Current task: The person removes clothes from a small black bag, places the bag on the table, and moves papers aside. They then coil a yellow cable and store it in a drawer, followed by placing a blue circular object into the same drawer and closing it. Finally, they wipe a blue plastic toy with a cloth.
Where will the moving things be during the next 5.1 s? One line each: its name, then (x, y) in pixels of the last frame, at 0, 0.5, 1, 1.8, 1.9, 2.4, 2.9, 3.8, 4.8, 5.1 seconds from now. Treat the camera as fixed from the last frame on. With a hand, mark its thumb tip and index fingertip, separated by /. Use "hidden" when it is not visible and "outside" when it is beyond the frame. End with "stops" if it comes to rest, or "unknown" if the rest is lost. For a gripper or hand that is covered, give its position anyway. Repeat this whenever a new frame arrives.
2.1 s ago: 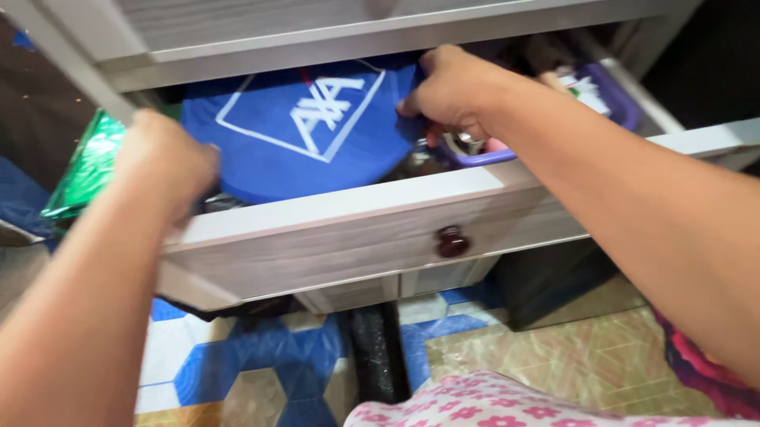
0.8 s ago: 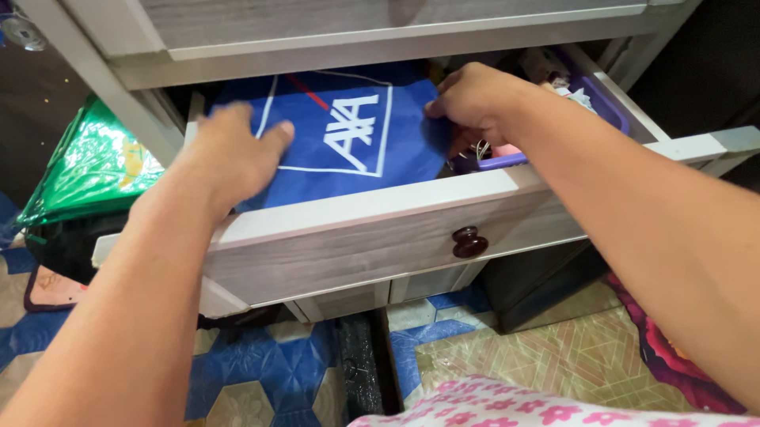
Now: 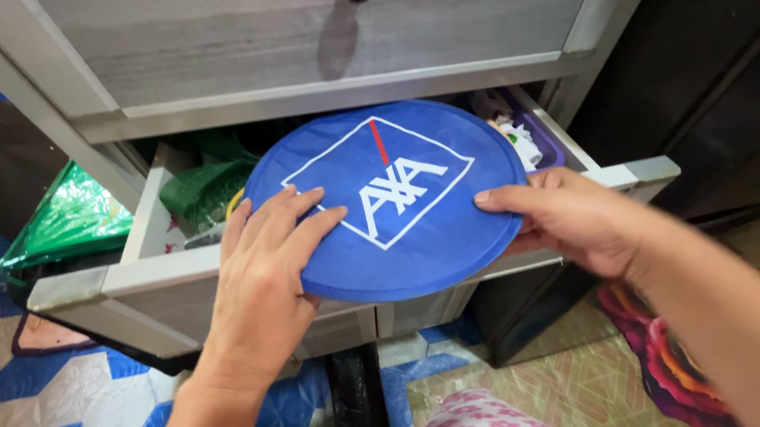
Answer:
blue round AXA fan: (384, 199) (402, 104) (374, 155) (338, 220) (336, 224) (324, 227) (330, 224) outside hidden hidden
shallow gray drawer with keyhole: (374, 291) (380, 210) (389, 195) (465, 178) stops
deep gray drawer with dark knob: (344, 42) (344, 42) (344, 42) (354, 4) outside (374, 35) (311, 27) (311, 27) (357, 26) (344, 16)
left hand: (315, 280)/(332, 210) (311, 145)/(303, 121) unknown
right hand: (480, 190)/(475, 220) (519, 33)/(494, 118) (431, 154)/(431, 166) outside outside (366, 28)/(371, 14) (382, 61)/(363, 60) outside (352, 69)/outside outside

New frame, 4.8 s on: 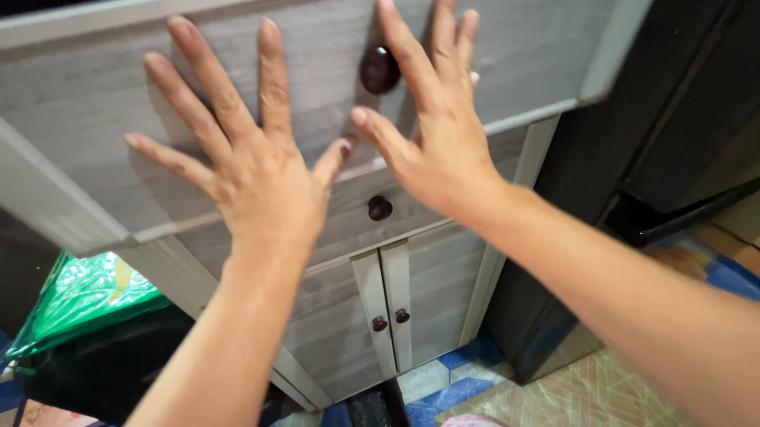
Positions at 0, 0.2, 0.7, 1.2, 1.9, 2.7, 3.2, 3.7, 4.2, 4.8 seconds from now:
shallow gray drawer with keyhole: (374, 211) (374, 211) (374, 211) (374, 211) (382, 196) (373, 197) (403, 164) (403, 164) hidden hidden
deep gray drawer with dark knob: (362, 83) (350, 73) (329, 104) (336, 104) (343, 80) (343, 80) (343, 80) (343, 80) hidden hidden
left hand: (353, 158)/(261, 32) (343, 139)/(255, 18) (351, 132)/(283, 38) (337, 111)/(273, 56) (355, 189)/(315, 127) (354, 200)/(292, 144) (303, 136)/(279, 149) outside unknown
right hand: (359, 117)/(386, 8) (383, 52)/(410, 28) (370, 48)/(365, 68) (381, 46)/(379, 76) (395, 179)/(391, 200) (383, 176)/(391, 187) (331, 159)/(321, 164) outside unknown

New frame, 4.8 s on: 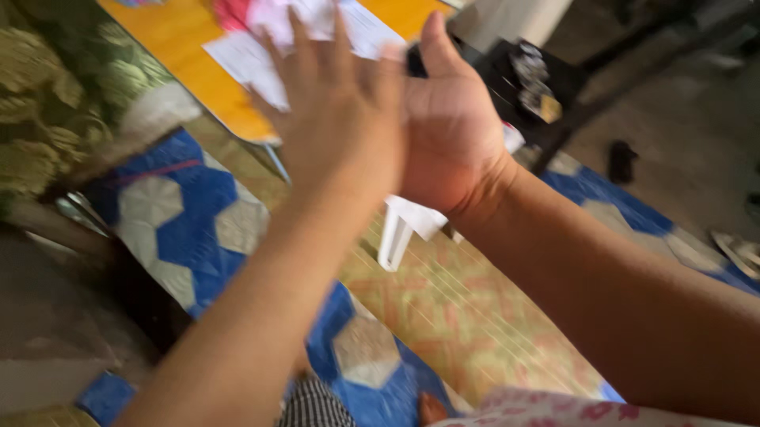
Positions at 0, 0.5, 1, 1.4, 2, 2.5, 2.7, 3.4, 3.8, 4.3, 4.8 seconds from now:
red and pale pink cloth: (267, 14) (267, 14) (314, 39) (329, 6) outside outside outside outside outside outside outside
left hand: (403, 43)/outside outside outside (339, 3)/outside outside outside outside outside outside outside outside
right hand: (433, 8)/(308, 36) outside (278, 20)/outside outside outside outside outside outside outside outside outside

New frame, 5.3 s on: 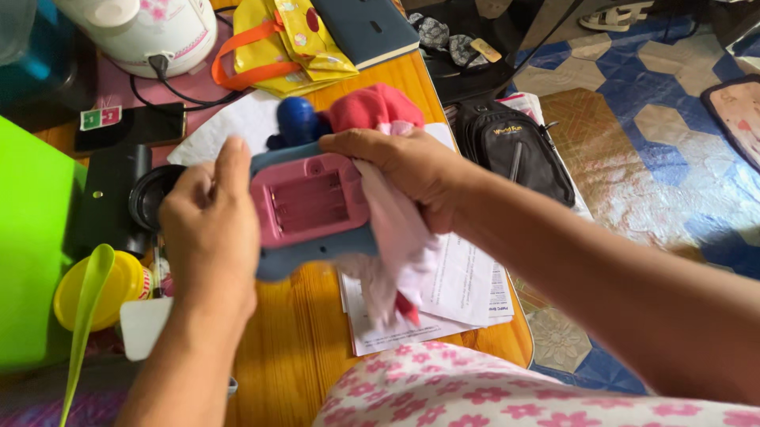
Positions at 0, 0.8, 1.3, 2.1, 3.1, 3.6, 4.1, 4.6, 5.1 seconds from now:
red and pale pink cloth: (389, 184) (336, 131) (364, 130) (314, 163) (356, 158) (298, 151) (349, 151) (298, 140) (319, 73)
blue pop-it game toy: (309, 208) (273, 200) (281, 196) (225, 172) (279, 235) (307, 245) (294, 193) (195, 75) (227, 106)
left hand: (240, 143)/(261, 173) (211, 135)/(279, 135) (122, 159)/(261, 108) (155, 125)/(226, 99) (227, 208)/(275, 183) (319, 219)/(313, 185) (284, 157)/(300, 135) (153, 76)/(208, 46) (196, 92)/(258, 70)
right hand: (333, 145)/(327, 167) (304, 109)/(290, 156) (326, 71)/(319, 85) (300, 179)/(301, 147) (312, 148)/(286, 112) (269, 151)/(267, 119) (276, 97)/(275, 100) outside/(235, 52) (294, 120)/(292, 78)

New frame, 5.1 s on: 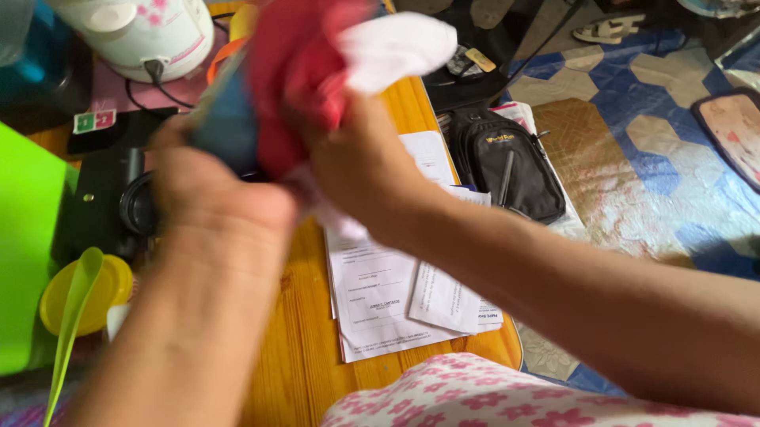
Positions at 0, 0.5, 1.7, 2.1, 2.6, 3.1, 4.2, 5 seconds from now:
red and pale pink cloth: (327, 77) (345, 117) (420, 181) (346, 195) (359, 186) (391, 229) (327, 223) (374, 254)
blue pop-it game toy: (235, 107) (270, 87) (354, 235) (327, 240) (324, 232) (311, 198) (282, 198) (317, 235)
left hand: (206, 93)/(267, 73) (225, 79)/(273, 73) (305, 212)/(311, 221) (344, 229)/(302, 214) (329, 219)/(294, 216) (324, 212)/(304, 206) (290, 179)/(256, 177) (348, 221)/(319, 197)
right hand: (301, 123)/(300, 81) (330, 19)/outside (395, 131)/(376, 147) (331, 179)/(339, 191) (345, 182)/(339, 186) (367, 140)/(356, 161) (295, 190)/(281, 189) (327, 163)/(324, 143)

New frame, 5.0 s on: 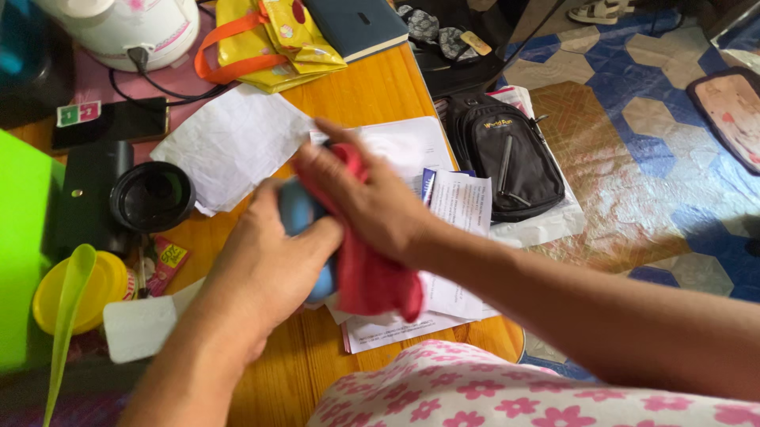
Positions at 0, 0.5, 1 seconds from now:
red and pale pink cloth: (368, 249) (349, 242) (379, 259)
blue pop-it game toy: (309, 231) (276, 213) (309, 212)
left hand: (340, 217)/(310, 192) (287, 186)/(274, 191) (324, 197)/(299, 195)
right hand: (317, 157)/(313, 136) (285, 136)/(265, 155) (313, 101)/(294, 128)

